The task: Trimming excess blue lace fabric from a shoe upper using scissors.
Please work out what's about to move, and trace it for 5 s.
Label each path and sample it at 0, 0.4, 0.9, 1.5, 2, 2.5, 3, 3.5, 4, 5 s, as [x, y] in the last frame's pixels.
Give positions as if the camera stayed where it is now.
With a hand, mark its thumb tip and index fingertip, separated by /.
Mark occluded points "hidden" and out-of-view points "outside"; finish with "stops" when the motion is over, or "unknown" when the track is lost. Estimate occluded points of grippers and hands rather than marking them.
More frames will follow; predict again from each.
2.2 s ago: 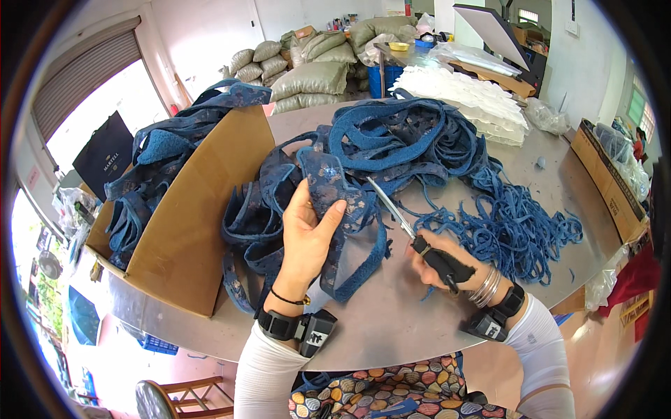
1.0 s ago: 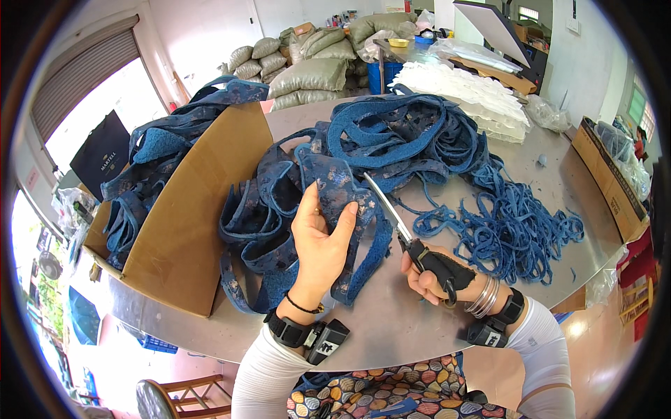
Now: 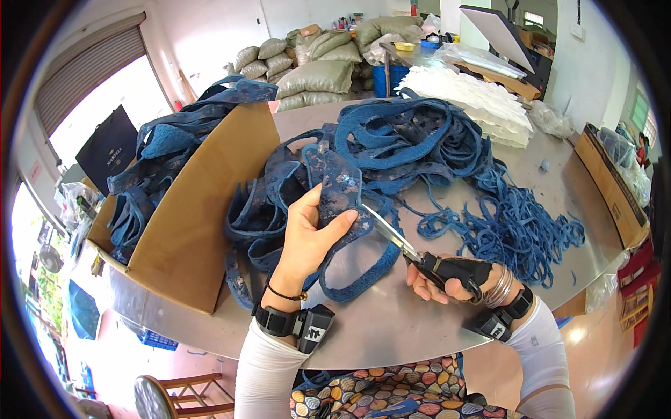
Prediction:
blue lace shoe upper: [346, 204] [347, 207] [346, 207] [344, 206] [345, 205] [352, 216] [369, 222] [381, 212] [383, 215] [374, 225]
left hand: [355, 214]/[353, 185] [357, 222]/[357, 192] [357, 221]/[356, 191] [353, 221]/[352, 187] [354, 217]/[354, 190] [349, 208]/[352, 194] [369, 209]/[352, 173] [384, 217]/[360, 175] [386, 215]/[363, 177] [367, 208]/[352, 174]
right hand: [454, 283]/[411, 283] [465, 282]/[414, 286] [461, 285]/[418, 290] [457, 291]/[427, 287] [434, 300]/[429, 284] [444, 293]/[421, 282] [448, 289]/[420, 282] [455, 286]/[413, 284] [446, 291]/[416, 288] [439, 291]/[422, 288]

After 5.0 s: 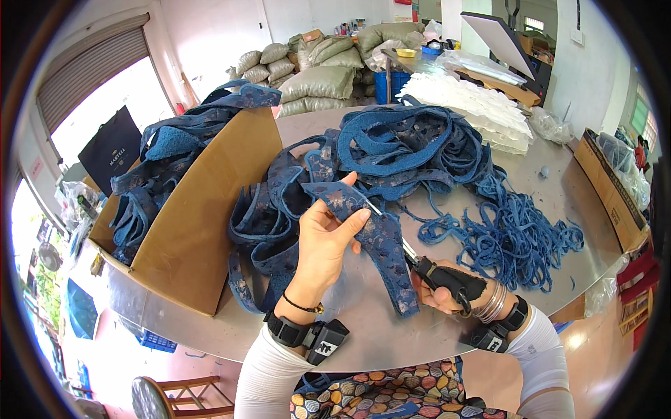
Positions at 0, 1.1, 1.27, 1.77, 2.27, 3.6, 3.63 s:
left hand: [369, 214]/[354, 180] [371, 214]/[359, 182] [371, 213]/[359, 181] [347, 200]/[359, 190] [375, 219]/[362, 180] [354, 213]/[353, 186] [356, 213]/[354, 186]
right hand: [439, 294]/[422, 293] [434, 296]/[419, 291] [433, 295]/[418, 291] [426, 295]/[415, 288] [434, 298]/[417, 294] [419, 299]/[415, 289] [419, 300]/[415, 288]

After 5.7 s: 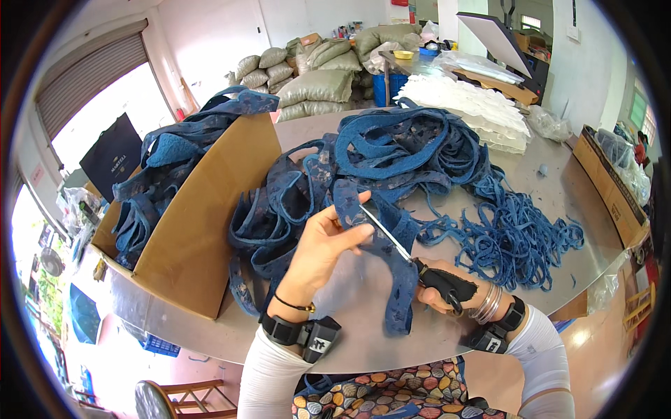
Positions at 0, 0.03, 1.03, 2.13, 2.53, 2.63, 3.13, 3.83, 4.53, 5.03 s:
left hand: [367, 222]/[369, 199] [363, 220]/[368, 200] [370, 222]/[366, 192] [357, 226]/[356, 203] [365, 226]/[362, 197] [366, 224]/[362, 195] [348, 215]/[359, 202] [368, 225]/[363, 196] [353, 216]/[355, 201] [364, 221]/[362, 202]

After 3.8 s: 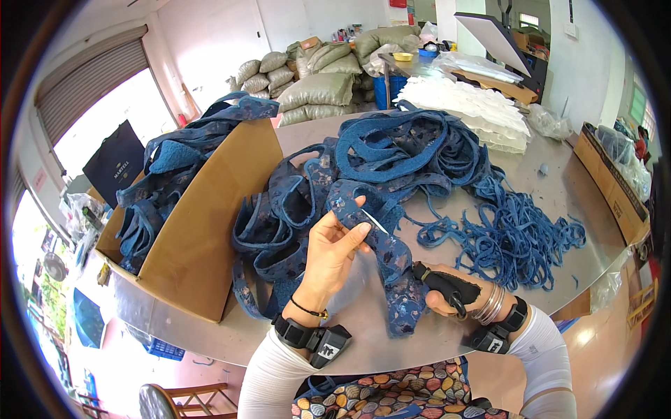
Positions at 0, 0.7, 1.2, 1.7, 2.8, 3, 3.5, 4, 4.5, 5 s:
black-handled scissors: [417, 268] [414, 269] [419, 268] [412, 261] [432, 281] [431, 281] [435, 282] [439, 285] [445, 292] [411, 272]
left hand: [366, 229]/[360, 200] [351, 220]/[352, 206] [362, 225]/[359, 206] [348, 221]/[349, 205] [362, 228]/[353, 202] [361, 228]/[354, 201] [352, 221]/[351, 204] [357, 220]/[354, 207] [367, 226]/[365, 213] [345, 222]/[351, 209]

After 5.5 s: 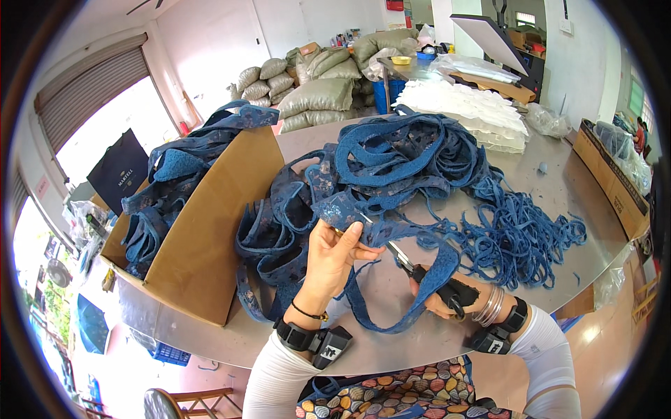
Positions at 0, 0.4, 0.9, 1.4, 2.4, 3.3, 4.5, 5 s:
black-handled scissors: [412, 270] [415, 270] [414, 237] [489, 190] [454, 204] [448, 206] [442, 207] [437, 220]
blue lace shoe upper: [386, 230] [392, 240] [389, 241] [388, 246] [401, 227] [406, 249] [404, 248] [388, 241]
left hand: [358, 224]/[357, 213] [369, 229]/[368, 218] [365, 228]/[354, 198] [362, 229]/[349, 201] [504, 323]/[522, 376] unknown
right hand: [419, 297]/[426, 303] [416, 301]/[409, 288] [422, 265]/[412, 276] [515, 207]/[455, 208] [425, 223]/[435, 222] [418, 229]/[431, 224] [409, 229]/[422, 221] [411, 242]/[416, 236]

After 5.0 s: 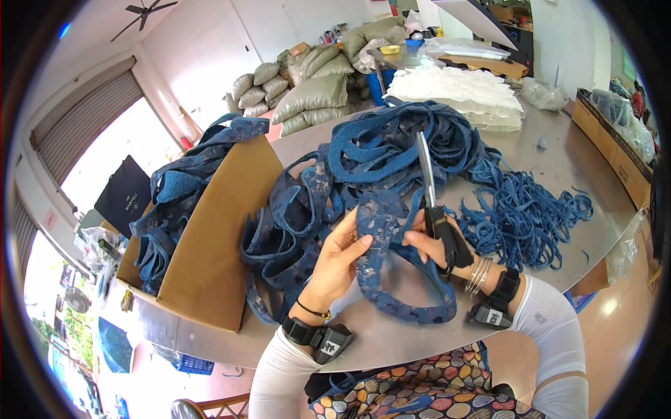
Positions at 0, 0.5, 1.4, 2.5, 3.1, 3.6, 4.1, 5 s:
black-handled scissors: [432, 209] [444, 193] [429, 206] [408, 259] [416, 226] [432, 204] [410, 258] [410, 258]
blue lace shoe upper: [384, 236] [387, 234] [350, 214] [376, 240] [369, 237] [377, 240] [371, 256] [370, 257]
left hand: [374, 236]/[374, 206] [367, 236]/[364, 205] [307, 212]/[309, 197] [351, 228]/[332, 190] [327, 215]/[332, 198] [350, 232]/[337, 196] [344, 233]/[335, 202] [345, 233]/[334, 198]
right hand: [407, 235]/[413, 228] [417, 213]/[423, 215] [423, 234]/[426, 240] [425, 283]/[400, 278] [420, 246]/[409, 253] [422, 234]/[420, 245] [419, 296]/[417, 288] [420, 286]/[425, 296]

